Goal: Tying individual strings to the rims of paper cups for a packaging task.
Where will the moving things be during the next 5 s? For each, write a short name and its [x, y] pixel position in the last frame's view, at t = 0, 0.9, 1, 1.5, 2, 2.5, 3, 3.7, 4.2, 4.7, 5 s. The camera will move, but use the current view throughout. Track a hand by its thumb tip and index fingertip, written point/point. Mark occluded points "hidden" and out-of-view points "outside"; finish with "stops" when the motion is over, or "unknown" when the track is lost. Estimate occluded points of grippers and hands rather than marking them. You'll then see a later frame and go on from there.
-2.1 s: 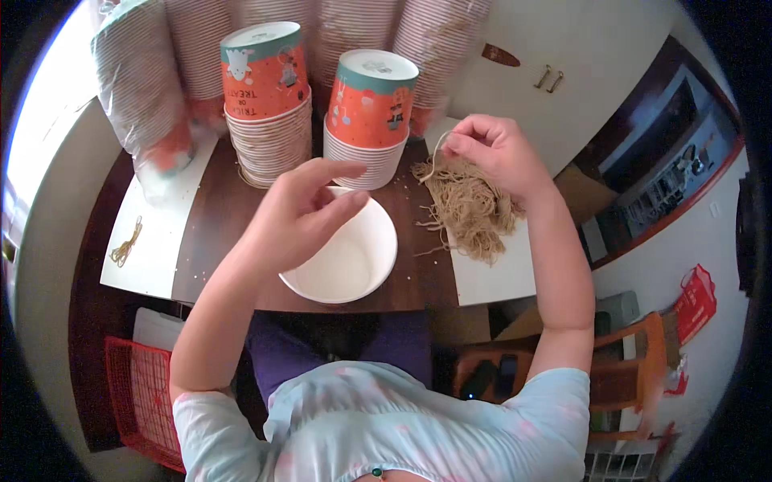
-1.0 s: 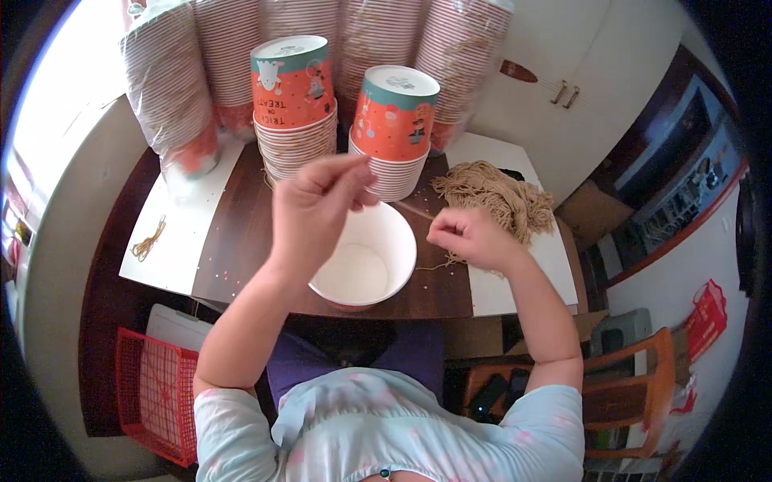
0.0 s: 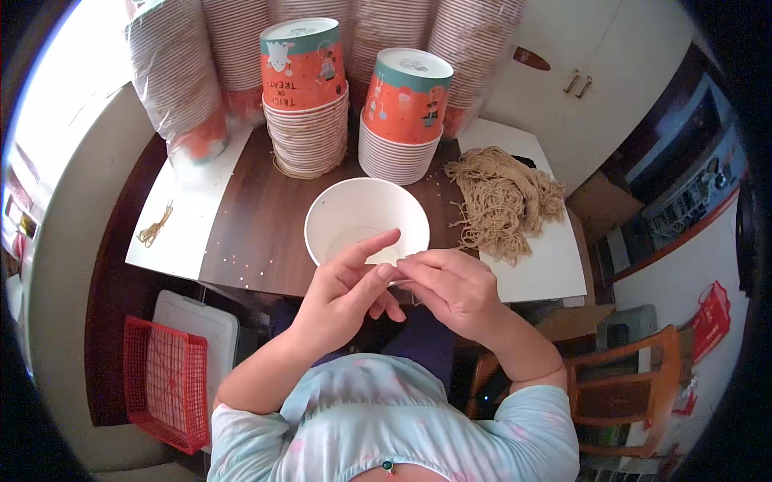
orange paper cup with white inside: [365, 227] [365, 227] [365, 227] [365, 227] [373, 242] [379, 243] [401, 242] [396, 215] [398, 214] [389, 205] [386, 207]
piece of tan twine: [402, 282] [399, 307] [399, 309] [375, 287] [335, 202] [337, 207] [349, 246] [365, 259] [367, 271] [361, 257] [364, 257]
left hand: [384, 264]/[396, 240] [389, 311]/[392, 309] [390, 314]/[391, 312] [357, 283]/[355, 286] [319, 198]/[326, 196] [326, 209]/[332, 206] [343, 248]/[339, 245] [337, 259]/[344, 259] [362, 286]/[362, 278] [355, 269]/[356, 240] [354, 263]/[354, 253]
right hand: [409, 281]/[407, 264] [408, 315]/[405, 302] [407, 317]/[407, 307] [391, 285]/[391, 280] [341, 206]/[344, 210] [342, 207]/[344, 213] [354, 255]/[356, 234] [386, 267]/[396, 267] [378, 277]/[381, 274] [366, 273]/[368, 264] [377, 267]/[378, 258]

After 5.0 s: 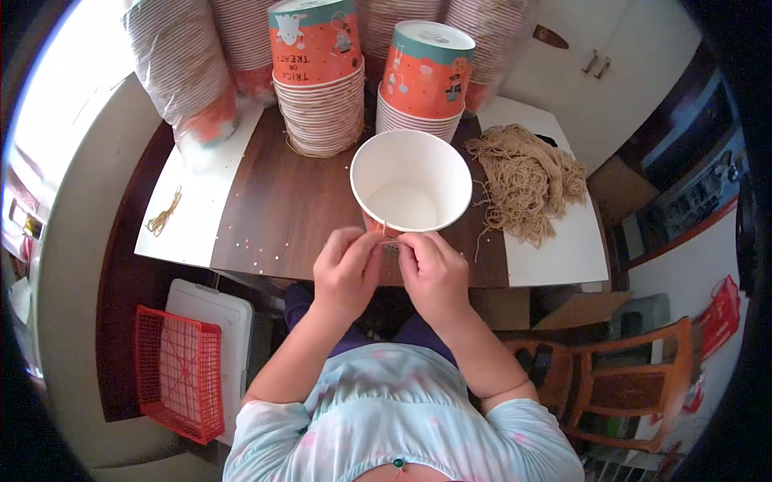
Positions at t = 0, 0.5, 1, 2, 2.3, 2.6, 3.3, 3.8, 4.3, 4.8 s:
orange paper cup with white inside: [410, 184] [340, 184] [349, 182] [362, 171] [352, 178] [334, 181] [336, 179] stops
piece of tan twine: [387, 237] [354, 244] [357, 241] [360, 233] [360, 237] [365, 240] [362, 235] stops
left hand: [376, 244]/[377, 233] [351, 245]/[357, 250] [353, 246]/[361, 248] [358, 251]/[359, 257] [349, 243]/[353, 247] [355, 243]/[359, 245] [361, 252]/[355, 238] [347, 240]/[344, 234] [354, 238]/[351, 229] [352, 237]/[350, 230]
right hand: [401, 249]/[403, 239] [372, 244]/[353, 236] [373, 239]/[358, 240] [361, 238]/[356, 239] [369, 231]/[353, 233] [375, 237]/[355, 235] [370, 233]/[352, 226] [378, 224]/[368, 223] stops

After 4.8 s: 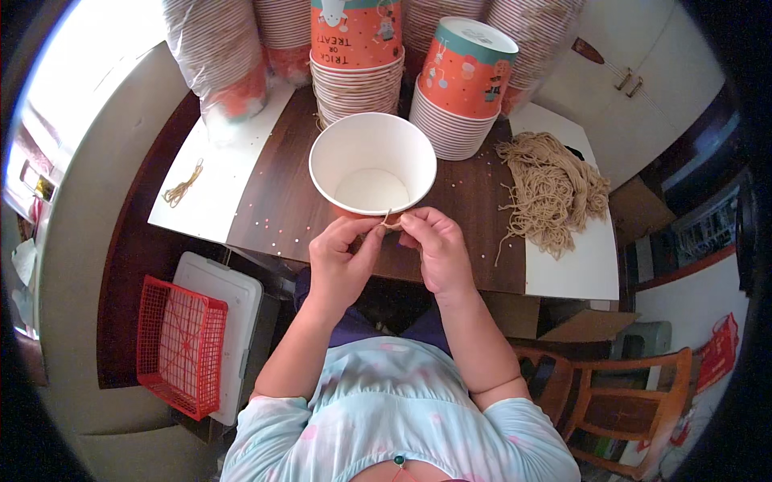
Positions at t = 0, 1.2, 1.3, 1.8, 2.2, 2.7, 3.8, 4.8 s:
orange paper cup with white inside: [373, 167] [367, 174] [364, 173] [425, 189] [432, 186] stops
piece of tan twine: [388, 222] [403, 255] [399, 254] [380, 249] [490, 222] [415, 253] [420, 276] [469, 244]
left hand: [378, 227]/[377, 220] [399, 299]/[404, 296] [397, 299]/[403, 296] [287, 281]/[289, 284] [408, 216]/[410, 243] [399, 281]/[414, 279] [406, 280]/[420, 285] [403, 302]/[403, 300]
right hand: [405, 215]/[398, 218] [394, 223]/[392, 210] [394, 223]/[391, 211] [481, 224]/[481, 217] [406, 270]/[401, 192] [444, 250]/[442, 230] [428, 276]/[426, 270] [423, 302]/[422, 292]

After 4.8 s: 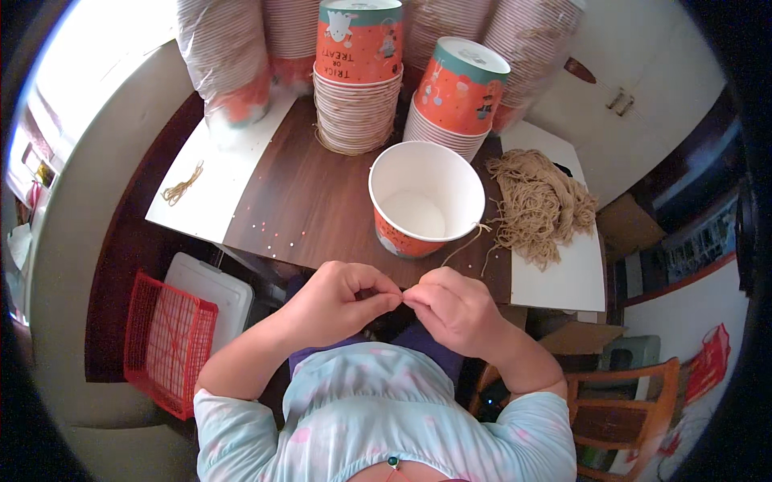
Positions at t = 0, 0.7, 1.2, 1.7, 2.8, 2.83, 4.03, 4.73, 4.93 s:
orange paper cup with white inside: [425, 199] [427, 196] [414, 231] [419, 242] [439, 241] [439, 242] [440, 241] [434, 219] [433, 218]
piece of tan twine: [456, 251] [474, 239] [470, 196] [475, 204] [489, 215] [489, 216] [484, 220] [405, 231] [397, 234]
left hand: [393, 303]/[393, 302] [374, 163]/[370, 145] [377, 193]/[396, 177] [387, 194]/[394, 193] [376, 208]/[386, 206] [375, 208]/[384, 206] [374, 222]/[379, 213] [368, 228]/[368, 227] [354, 229]/[360, 231]
right hand: [412, 304]/[411, 294] [470, 173]/[474, 172] [464, 195]/[467, 193] [471, 203]/[474, 202] [408, 214]/[411, 217] [406, 213]/[409, 217] [397, 217]/[401, 224] [404, 281]/[412, 221] [431, 289]/[430, 239]

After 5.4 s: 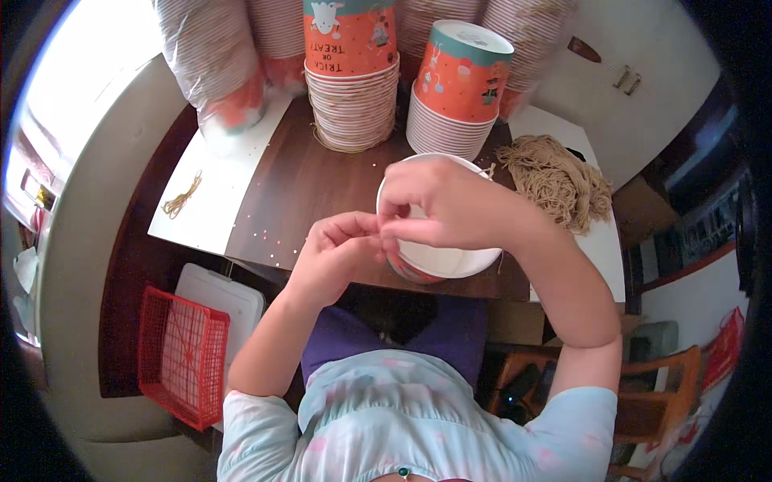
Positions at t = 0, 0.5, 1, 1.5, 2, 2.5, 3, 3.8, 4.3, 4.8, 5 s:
orange paper cup with white inside: [439, 224] [434, 219] [431, 229] [369, 195] [401, 189] [416, 194] [403, 185] [405, 181] [389, 180] [381, 185] [386, 191]
piece of tan twine: [386, 231] [387, 236] [418, 242] [367, 253] [363, 245] [394, 211] [388, 254] [388, 224] [378, 230] [371, 242] [357, 218]
left hand: [374, 235]/[386, 228] [371, 255]/[373, 251] [377, 275]/[376, 267] [375, 266]/[381, 265] [366, 259]/[365, 258] [380, 267]/[375, 256] [378, 262]/[378, 254] [382, 251]/[380, 250] [380, 248]/[380, 243] [377, 260]/[373, 259] [351, 240]/[356, 245]
right hand: [392, 234]/[398, 220] [396, 268]/[399, 257] [397, 306]/[396, 297] [399, 266]/[388, 257] [393, 255]/[377, 249] [398, 255]/[381, 244] [403, 252]/[388, 246] [407, 238]/[394, 239] [401, 244]/[398, 243] [395, 249]/[400, 243] [393, 250]/[396, 242]

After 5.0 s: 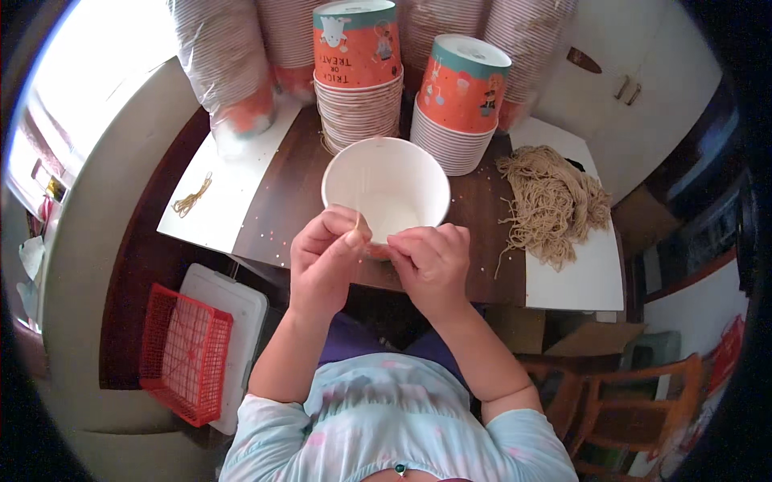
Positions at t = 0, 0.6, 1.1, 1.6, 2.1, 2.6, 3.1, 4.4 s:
orange paper cup with white inside: [386, 194] [397, 220] [322, 36] [359, 44] [353, 48] stops
piece of tan twine: [359, 219] [360, 285] [362, 163] hidden hidden hidden hidden hidden
orange paper cup with white inside: [464, 84] [464, 84] [464, 84] [464, 84] [458, 77] [562, 3] [404, 206] [404, 203]
piece of tan twine: hidden hidden hidden hidden [500, 258] [500, 258] [499, 262] [450, 297]
left hand: [353, 238]/[357, 243] [298, 212]/[326, 208] [291, 73]/[250, 22] [353, 53]/[323, 29] [456, 130]/[411, 82] [444, 115]/[419, 89] [347, 185]/[362, 169] [395, 321]/[394, 331]
right hand: [393, 251]/[396, 244] [445, 201]/[447, 179] [400, 48]/[414, 7] [375, 66]/[394, 46] [461, 60]/[474, 50] [628, 55]/[622, 58] [505, 271]/[505, 260] [487, 310]/[504, 263]

